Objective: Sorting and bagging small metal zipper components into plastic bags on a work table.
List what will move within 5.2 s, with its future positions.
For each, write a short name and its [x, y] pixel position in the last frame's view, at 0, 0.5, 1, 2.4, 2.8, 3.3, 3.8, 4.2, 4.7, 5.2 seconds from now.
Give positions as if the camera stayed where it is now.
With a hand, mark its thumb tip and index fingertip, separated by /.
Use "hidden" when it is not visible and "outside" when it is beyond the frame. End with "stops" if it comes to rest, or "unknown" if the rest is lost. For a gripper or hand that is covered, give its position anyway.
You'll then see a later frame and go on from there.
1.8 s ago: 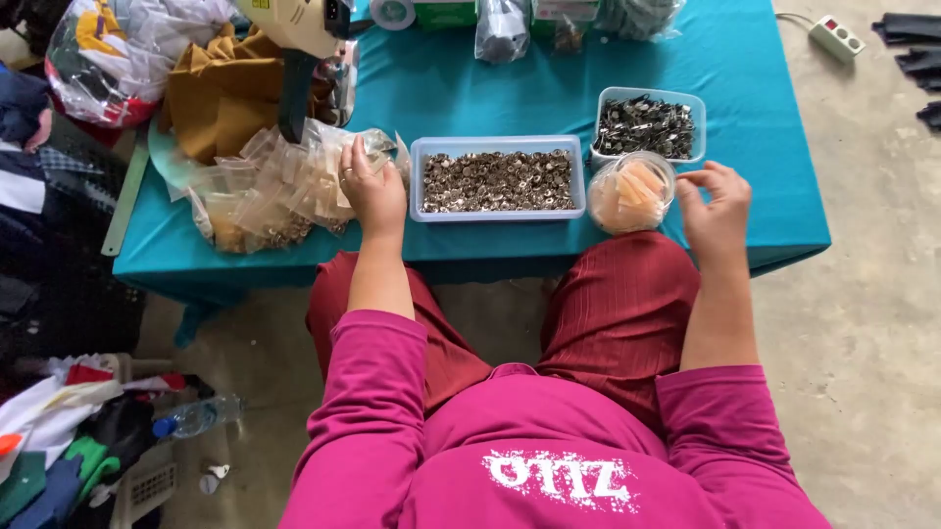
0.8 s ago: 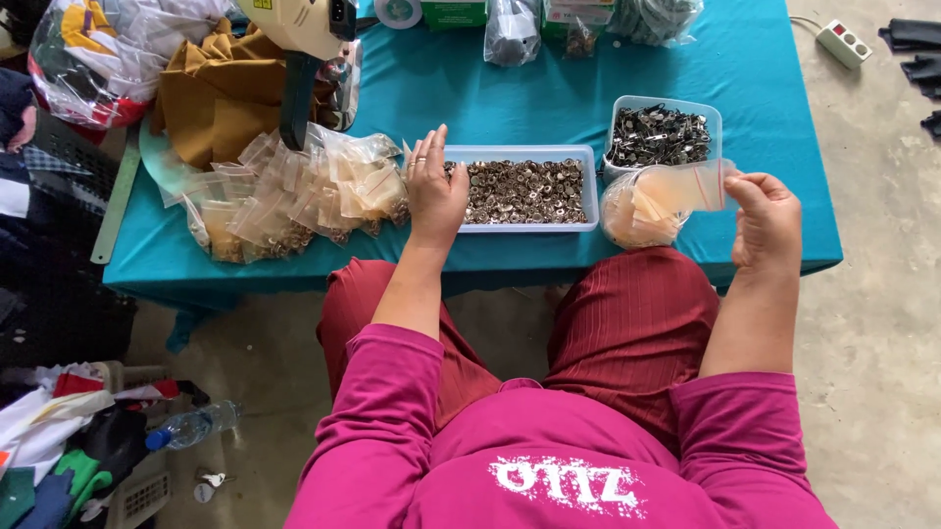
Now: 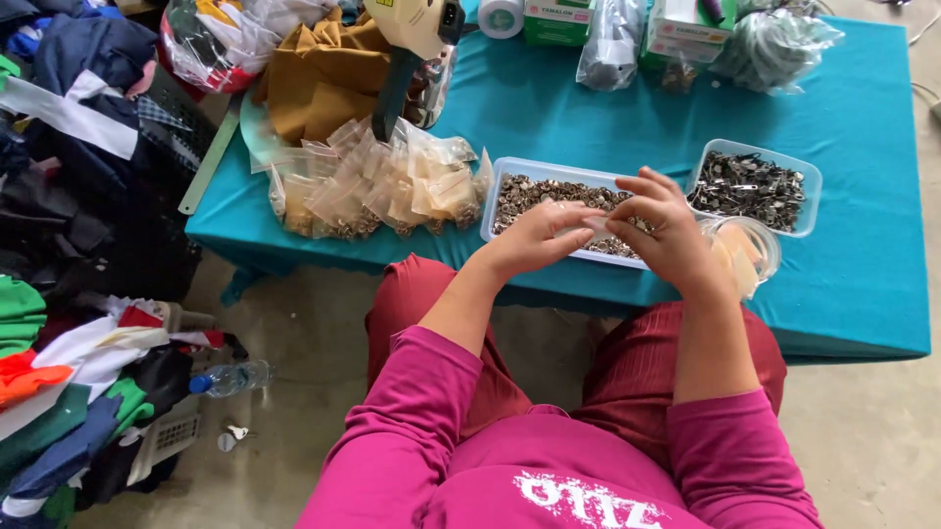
small clear zip bag: [595, 226] [604, 198] [603, 214] [578, 211] [550, 170] [556, 179] [568, 195] [566, 197] [570, 200] [576, 208]
handful of small metal zipper parts: hidden hidden hidden hidden hidden hidden [602, 221] [609, 213] [616, 206] [621, 206]
left hand: [600, 233]/[611, 215] [593, 196]/[594, 203] [614, 214]/[623, 207] [587, 233]/[597, 209] [559, 187]/[552, 146] [580, 202]/[567, 162] [578, 213]/[574, 178] [573, 213]/[571, 180] [575, 215]/[573, 184] [583, 222]/[582, 191]
right hand: [605, 227]/[611, 220] [628, 210]/[631, 192] [609, 220]/[603, 213] [640, 196]/[607, 202] [543, 233]/[542, 237] [586, 242]/[600, 200] [605, 232]/[596, 221] [609, 206]/[609, 195] [621, 194]/[616, 185] [620, 199]/[616, 182]

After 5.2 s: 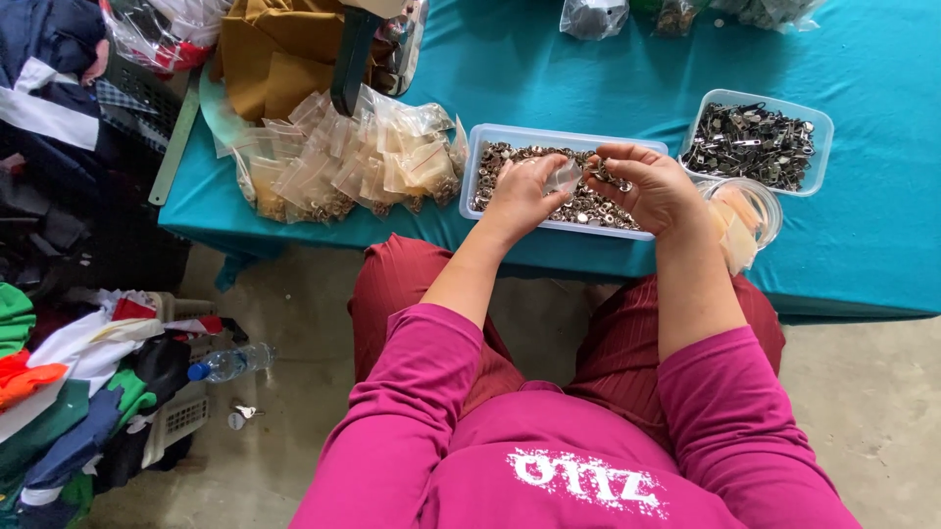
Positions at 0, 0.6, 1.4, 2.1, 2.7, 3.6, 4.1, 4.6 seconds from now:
right hand: [606, 167]/[601, 148] [598, 175]/[596, 149] [595, 178]/[594, 158] stops

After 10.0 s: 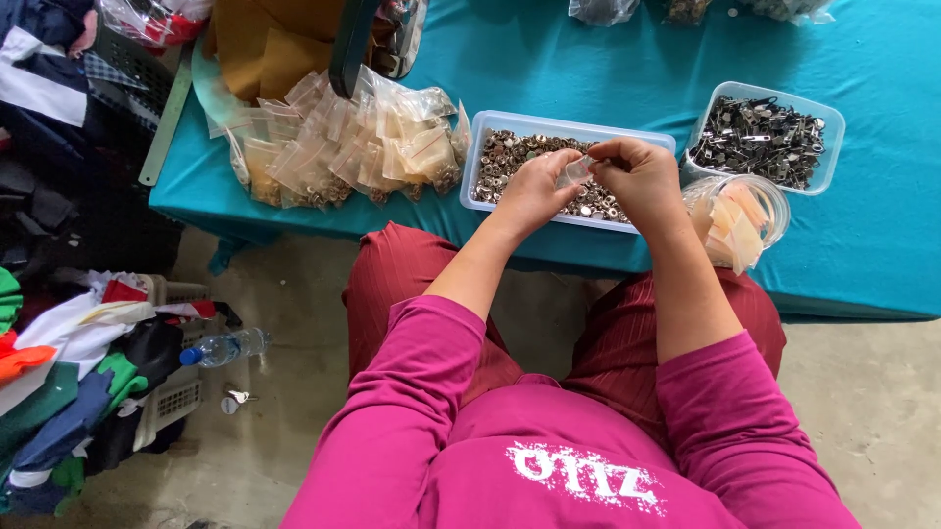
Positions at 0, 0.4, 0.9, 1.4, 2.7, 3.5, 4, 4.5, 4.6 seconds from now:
small clear zip bag: [575, 172] [573, 172] [571, 173] [554, 150] [570, 154] [579, 164] [585, 164] [589, 155] [580, 151]
handful of small metal zipper parts: hidden hidden hidden hidden [609, 159] [648, 158] [617, 175] [628, 165] [631, 150]
left hand: [579, 191]/[582, 158] [580, 189]/[582, 157] [581, 189]/[581, 156] [579, 151]/[566, 133] [580, 168]/[577, 141] [590, 180]/[587, 150] [595, 184]/[593, 152] [597, 176]/[591, 145] [595, 167]/[585, 137]
right hand: [601, 167]/[590, 148] [599, 161]/[582, 150] [595, 157]/[574, 152] [574, 206]/[572, 181] [619, 151]/[622, 134] [653, 141]/[654, 127] [600, 159]/[608, 148] [620, 158]/[633, 134] [634, 158]/[638, 125]

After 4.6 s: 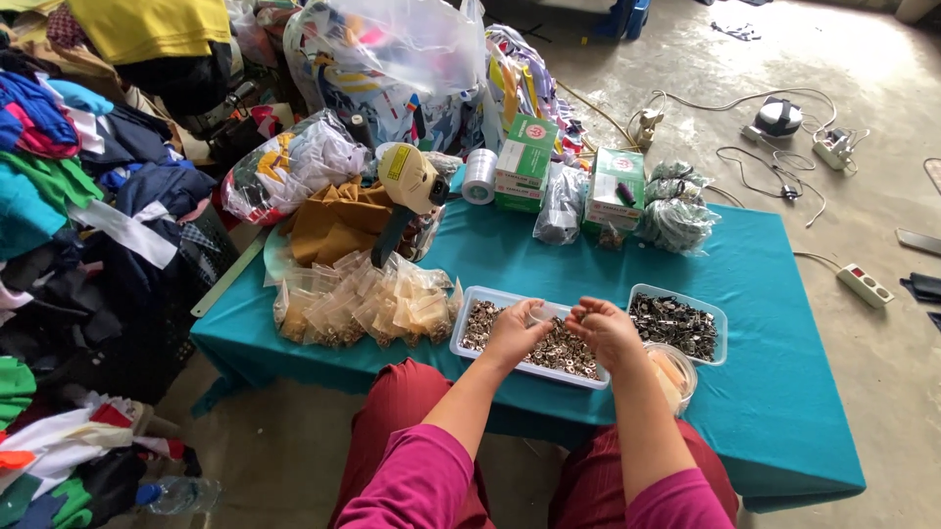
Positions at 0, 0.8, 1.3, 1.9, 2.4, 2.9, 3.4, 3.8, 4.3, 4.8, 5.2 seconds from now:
left hand: [552, 324]/[544, 304] [557, 337]/[555, 313] [558, 340]/[555, 316] [557, 340]/[555, 315] [557, 341]/[556, 317] stops
right hand: [581, 322]/[581, 301] [577, 320]/[572, 302] [571, 323]/[564, 308] [569, 321]/[565, 307] [569, 324]/[560, 309] [567, 324]/[559, 310] [564, 324]/[558, 310] [569, 327]/[559, 309] [568, 321]/[554, 311] [565, 294]/[548, 289] [580, 295]/[538, 283]

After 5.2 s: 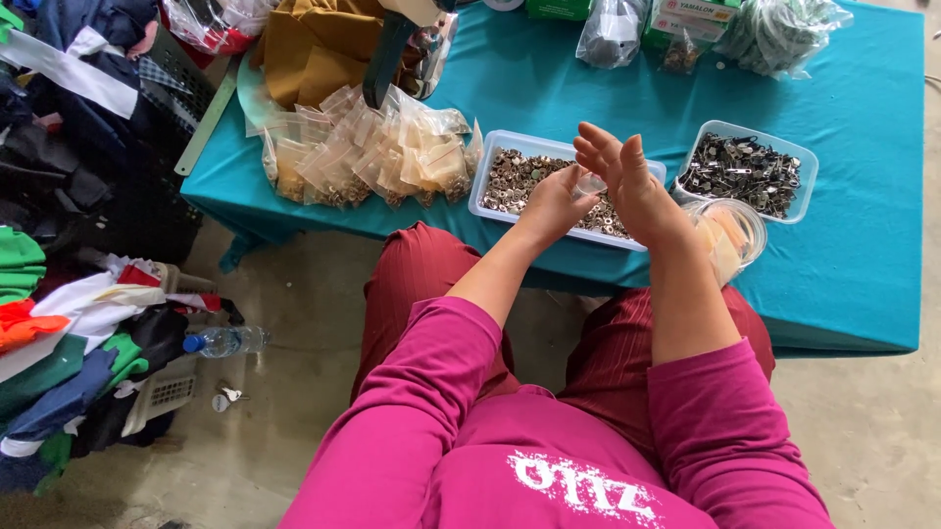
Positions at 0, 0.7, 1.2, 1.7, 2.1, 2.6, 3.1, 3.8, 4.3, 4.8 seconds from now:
small clear zip bag: [590, 184] [585, 178] [595, 167] [583, 173] [518, 102] [445, 171] [443, 174] stops
small clear zip bag: hidden hidden hidden hidden hidden hidden hidden [720, 252] [699, 181] [595, 185]
left hand: [596, 199]/[593, 175] [605, 189]/[609, 170] [603, 204]/[613, 174] [601, 180]/[608, 166] [536, 114]/[534, 100] [445, 173]/[455, 168] [427, 172]/[431, 162] [498, 198]/[492, 165] [610, 225]/[617, 177] [579, 188]/[588, 190]
right hand: [644, 142]/[583, 124] [625, 192]/[595, 176] [604, 151]/[622, 113] [596, 178]/[602, 176] [597, 175]/[599, 159] [608, 189]/[607, 176] [677, 177]/[677, 162] [695, 267]/[745, 253] [735, 204]/[734, 200] [621, 178]/[621, 167]

